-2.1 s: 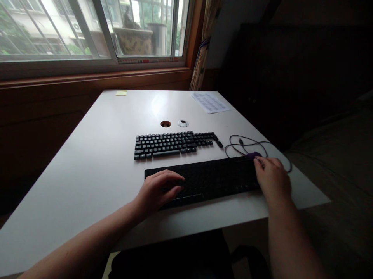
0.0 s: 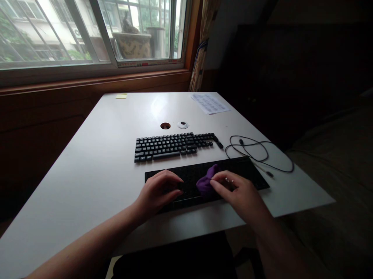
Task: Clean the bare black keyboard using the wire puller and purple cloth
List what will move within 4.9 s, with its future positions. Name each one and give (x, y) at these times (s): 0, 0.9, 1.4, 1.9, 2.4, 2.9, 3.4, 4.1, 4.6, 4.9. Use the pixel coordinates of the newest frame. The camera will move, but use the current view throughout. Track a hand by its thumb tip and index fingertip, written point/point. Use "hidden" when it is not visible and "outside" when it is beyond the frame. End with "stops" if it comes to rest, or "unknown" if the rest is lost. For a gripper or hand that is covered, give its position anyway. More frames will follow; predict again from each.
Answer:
purple cloth: (206, 182) (188, 182) (188, 190) (187, 189) (189, 188) (187, 186) (188, 187) (187, 185) stops
black keycap: hidden (180, 189) (179, 188) (182, 192) (182, 194) stops
wire keycap puller: (229, 182) (209, 206) (209, 208) (210, 209) (213, 214) (205, 220) (209, 225) (208, 222) stops
left hand: (181, 192)/(182, 184) (183, 196)/(179, 190) (181, 196)/(179, 188) (183, 199)/(181, 191) (184, 203)/(182, 193) (183, 202)/(181, 195) (185, 203)/(181, 195) (185, 201)/(181, 194) (184, 202)/(181, 195) (185, 205)/(183, 196)
right hand: (214, 181)/(214, 183) (190, 193)/(181, 188) (198, 196)/(191, 194) (190, 195)/(183, 190) (190, 198)/(186, 195) (190, 198)/(184, 192) (192, 200)/(186, 197) (191, 199)/(186, 195) (190, 199)/(184, 193) (191, 199)/(187, 191)

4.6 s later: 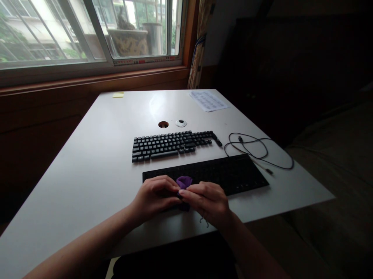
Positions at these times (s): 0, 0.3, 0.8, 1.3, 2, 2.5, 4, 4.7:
black keycap: (180, 196) (181, 196) (181, 194) (181, 195) (179, 186) (179, 185) (178, 191) (180, 189)
wire keycap puller: (205, 221) (207, 221) (215, 206) (208, 206) (212, 205) (210, 205) (204, 213) (206, 214)
left hand: (182, 202)/(178, 195) (182, 205)/(180, 196) (181, 203)/(179, 192) (184, 203)/(181, 195) (178, 194)/(179, 183) (178, 191)/(174, 184) (183, 195)/(180, 190) (180, 195)/(178, 189)
right hand: (187, 198)/(181, 193) (188, 199)/(184, 191) (192, 194)/(189, 192) (189, 194)/(184, 191) (193, 193)/(190, 191) (192, 193)/(188, 190) (187, 197)/(181, 191) (191, 197)/(185, 192)

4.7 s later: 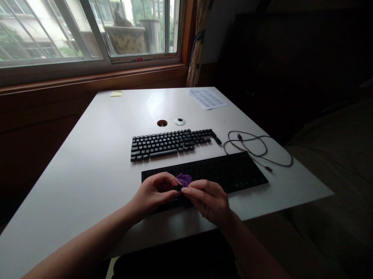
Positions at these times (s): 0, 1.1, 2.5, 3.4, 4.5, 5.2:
purple cloth: (184, 182) (185, 185) (185, 187) (186, 186) (251, 160) (251, 160)
black keycap: (179, 188) (178, 187) (179, 187) (179, 181) (179, 184) (184, 178)
wire keycap puller: (205, 212) (203, 216) (202, 216) (206, 204) (220, 194) (202, 183)
left hand: (179, 194)/(177, 188) (179, 193)/(178, 189) (179, 192)/(176, 188) (176, 184)/(176, 179) (179, 190)/(178, 183) (178, 187)/(179, 183)
right hand: (190, 196)/(184, 190) (189, 194)/(184, 190) (189, 196)/(184, 191) (192, 190)/(188, 183) (203, 187)/(196, 180) (192, 179)/(189, 174)

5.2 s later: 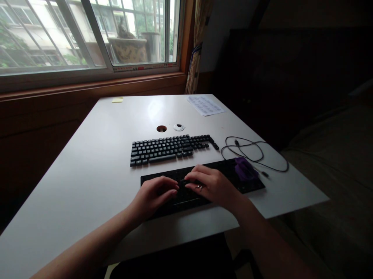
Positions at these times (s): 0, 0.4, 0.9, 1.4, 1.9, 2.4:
black keycap: (182, 183) (198, 156) (198, 154) (196, 153) hidden hidden
wire keycap puller: (199, 188) (207, 156) (207, 155) (204, 161) (200, 160) (200, 161)
left hand: (176, 192)/(177, 188) (175, 194)/(180, 194) (176, 196)/(180, 197) stops
right hand: (190, 184)/(187, 179) (201, 157)/(200, 156) (202, 154)/(199, 152) (207, 160)/(197, 156) (202, 158)/(194, 153) (202, 158)/(194, 153)

